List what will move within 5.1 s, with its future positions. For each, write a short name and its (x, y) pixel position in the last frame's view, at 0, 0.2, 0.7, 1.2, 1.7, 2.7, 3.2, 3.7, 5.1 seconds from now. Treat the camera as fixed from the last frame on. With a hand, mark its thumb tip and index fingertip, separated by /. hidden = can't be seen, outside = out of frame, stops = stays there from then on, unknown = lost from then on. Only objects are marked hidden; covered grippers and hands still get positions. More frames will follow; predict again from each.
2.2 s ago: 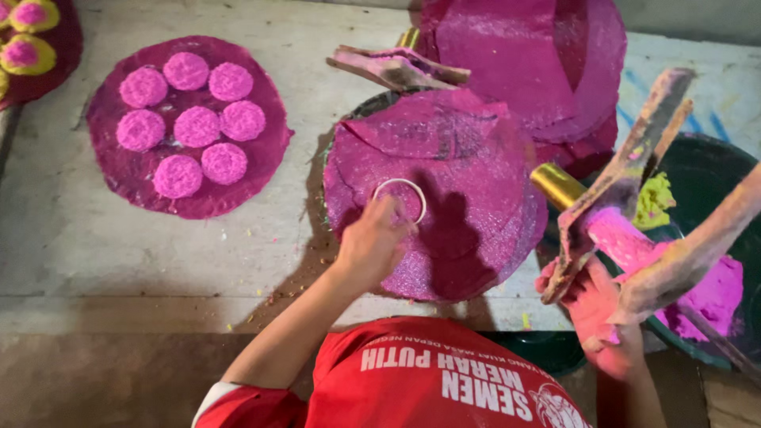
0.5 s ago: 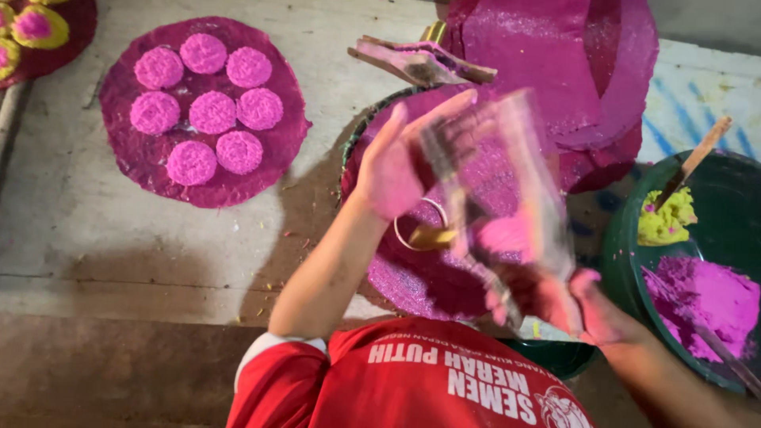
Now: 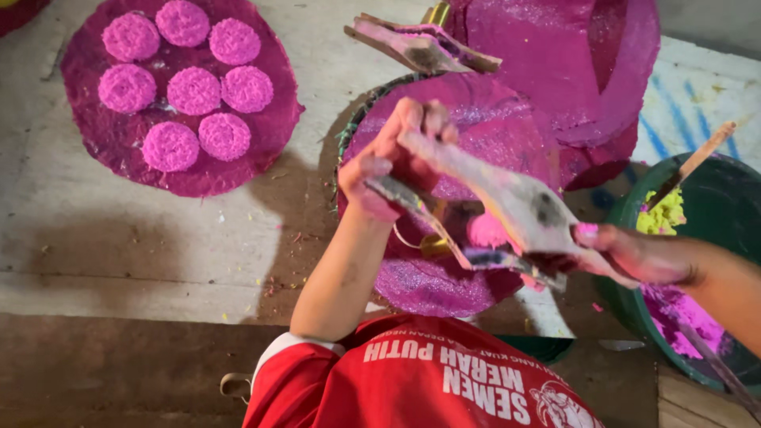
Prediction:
wooden dough press with brass barrel: (493, 220) (481, 205) (454, 205) (448, 186) (459, 183) (548, 170) (524, 161) (427, 138) (415, 124)
white ring mold: (416, 226) (416, 226) (416, 226) (416, 226) (416, 226) (420, 221) (398, 163) (393, 170) (393, 170)
left hand: (380, 161)/(408, 135) (372, 144)/(395, 107) (344, 137)/(362, 125) (347, 104)/(370, 103) (359, 108)/(385, 106) (413, 256)/(411, 171) (408, 179)/(381, 101) (287, 60)/(334, 73) (299, 53)/(334, 72)
right hand: (576, 230)/(539, 254) (561, 201)/(515, 243) (514, 206)/(486, 227) (502, 205)/(487, 226) (518, 199)/(506, 230) (647, 224)/(534, 206) (611, 200)/(515, 208) (482, 141)/(486, 187) (460, 133)/(476, 163)

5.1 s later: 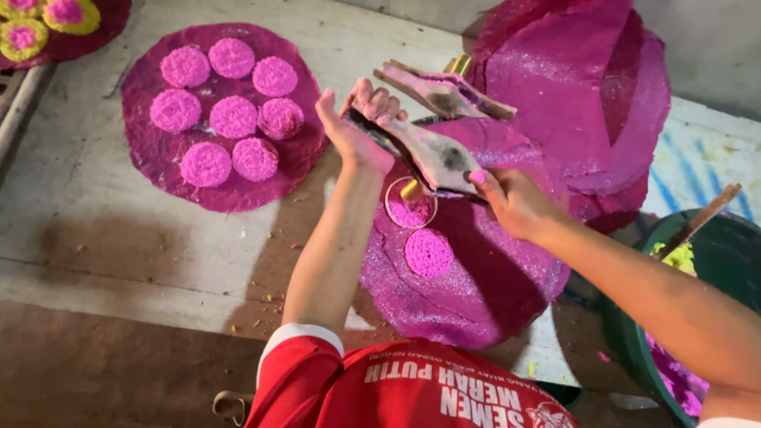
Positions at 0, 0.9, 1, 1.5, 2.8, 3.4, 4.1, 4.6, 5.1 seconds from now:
wooden dough press with brass barrel: (434, 160) (472, 147) (499, 149) (623, 243) outside (676, 409) (746, 402) (630, 312) (637, 329)
white ring mold: (410, 203) (410, 203) (410, 199) (414, 205) (455, 191) stops
wooden spatula coated in pink dough: (721, 416) (721, 416) (721, 416) (721, 416) (721, 416) (721, 416) outside outside outside
left hand: (333, 93)/(362, 111) (375, 193)/(369, 157) (379, 205)/(394, 179) (407, 237)/(411, 161) outside/(499, 415) (608, 408)/(606, 399) (654, 396)/(661, 388) (632, 346)/(636, 335) (642, 363)/(647, 356)
right hand: (477, 170)/(491, 199) (510, 180)/(486, 204) (542, 190)/(494, 212) (642, 292)/(572, 267) unknown

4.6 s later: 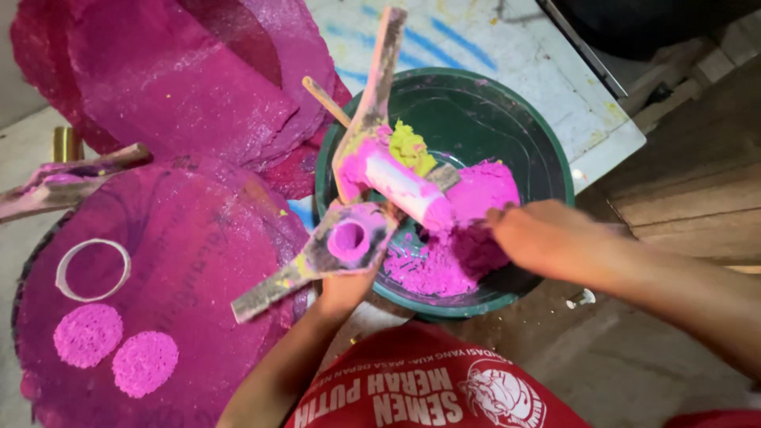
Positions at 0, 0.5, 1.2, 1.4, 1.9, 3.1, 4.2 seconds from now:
wooden dough press with brass barrel: (354, 220) (368, 230) (371, 233) (371, 234) (372, 233) (375, 220) (385, 207)
wooden spatula coated in pink dough: (511, 224) (497, 267) (542, 274) (541, 273) (545, 264) (521, 254) (512, 291)
left hand: (379, 246)/(375, 233) (392, 255)/(390, 246) (407, 240)/(406, 232) (404, 237)/(402, 235) (406, 240)/(402, 239) (399, 236)/(389, 217) (400, 228)/(380, 190)
right hand: (515, 231)/(502, 221) (519, 282)/(501, 267) (439, 286)/(428, 273) (441, 267)/(434, 255) (440, 235)/(423, 224) (547, 243)/(529, 226) (493, 289)/(479, 283)

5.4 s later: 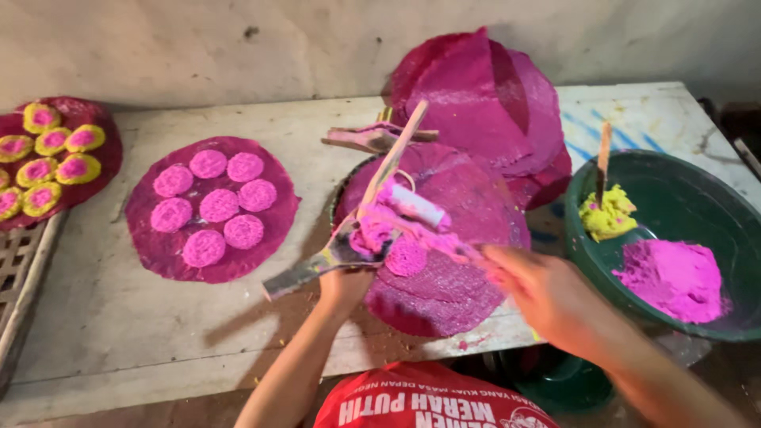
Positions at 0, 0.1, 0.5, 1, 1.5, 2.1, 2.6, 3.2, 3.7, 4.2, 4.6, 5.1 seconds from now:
wooden dough press with brass barrel: (366, 228) (374, 222) (361, 200) (354, 192) (374, 215) (366, 221) (369, 224) (350, 198) (406, 186) (479, 208) (579, 283) (441, 298)
wooden spatula coated in pink dough: (458, 250) (428, 257) (422, 219) (412, 230) (464, 220) (458, 235) (474, 255) (416, 248) (449, 265) (696, 291) (713, 300) (713, 300)
left hand: (384, 251)/(370, 218) (385, 246)/(365, 216) (367, 213)/(346, 180) (361, 211)/(347, 177) (376, 242)/(367, 198) (377, 246)/(373, 225) (381, 238)/(374, 199) (354, 206)/(331, 163) (421, 211)/(397, 176) (481, 249)/(480, 234) (534, 318)/(548, 302) (454, 330)/(458, 311)
right hand: (492, 284)/(483, 272) (457, 280)/(450, 281) (446, 258)/(431, 226) (429, 251)/(419, 227) (423, 233)/(419, 230) (401, 246)/(395, 232) (412, 246)/(401, 225) (433, 269)/(421, 247) (487, 283)/(477, 262) (719, 319)/(745, 282) (698, 283)/(657, 222) (470, 314)/(462, 289)

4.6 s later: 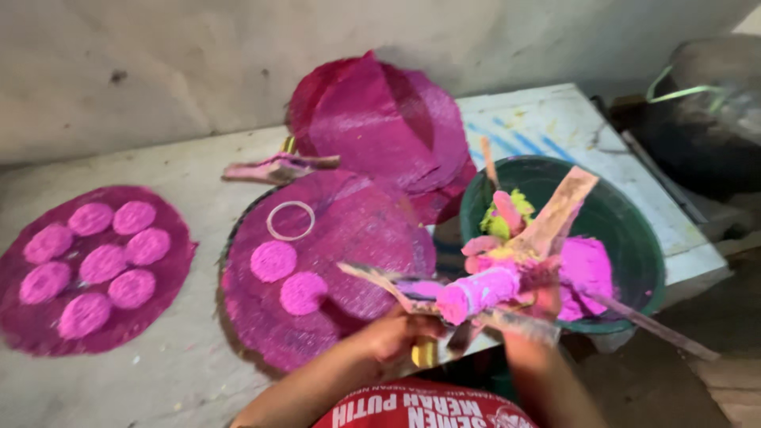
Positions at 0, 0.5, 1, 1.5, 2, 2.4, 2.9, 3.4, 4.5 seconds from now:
wooden dough press with brass barrel: (470, 291) (331, 329) (353, 260) (369, 232) (374, 229) (305, 260) (310, 217) (315, 221) (308, 212)
white ring mold: (290, 220) (290, 220) (290, 220) (290, 220) (292, 251) (284, 246) stops
round magenta mat on a tray: (327, 271) (327, 271) (335, 260) (340, 234) (320, 218) stops
left hand: (439, 331)/(452, 312) (355, 358)/(359, 337) (288, 235)/(284, 208) (292, 298)/(258, 280) (294, 289)/(291, 267) (183, 219)/(240, 186) (209, 206)/(221, 193) (225, 208)/(237, 202) (211, 186)/(233, 185)
right hand: (557, 281)/(528, 223) (345, 347)/(335, 321) (382, 286)/(362, 291) (390, 289)/(373, 271) (392, 268)/(375, 268) (365, 253)/(346, 295) (358, 208)/(367, 245) (349, 214)/(384, 249) (346, 212)/(362, 242)

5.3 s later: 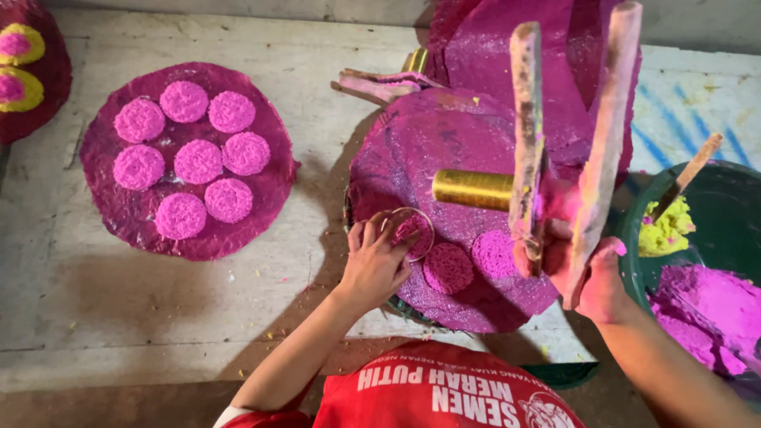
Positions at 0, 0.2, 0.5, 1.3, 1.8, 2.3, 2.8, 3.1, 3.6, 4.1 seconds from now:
wooden dough press with brass barrel: (553, 196) (574, 199) (575, 194) (423, 161) (411, 161) (395, 158) (403, 151) (410, 142) (446, 132) (546, 182)
white ring mold: (408, 234) (408, 233) (408, 217) (386, 189) (386, 189) (386, 189) (386, 189) (386, 189) (386, 189) (396, 187)
left hand: (406, 261)/(419, 229) (415, 265)/(404, 197) (416, 248)/(389, 169) (291, 97)/(330, 109) (300, 121)/(327, 131) (282, 105)/(312, 123) (293, 96)/(319, 112) (302, 86)/(333, 94) (376, 201)/(376, 153) (382, 214)/(389, 170)
right hand: (624, 250)/(521, 240) (643, 256)/(535, 236) (641, 247)/(533, 229) (473, 167)/(479, 205) (447, 168)/(483, 200) (432, 169)/(442, 180) (436, 158)/(443, 166) (451, 152)/(454, 157) (492, 158)/(482, 184) (583, 239)/(523, 230)

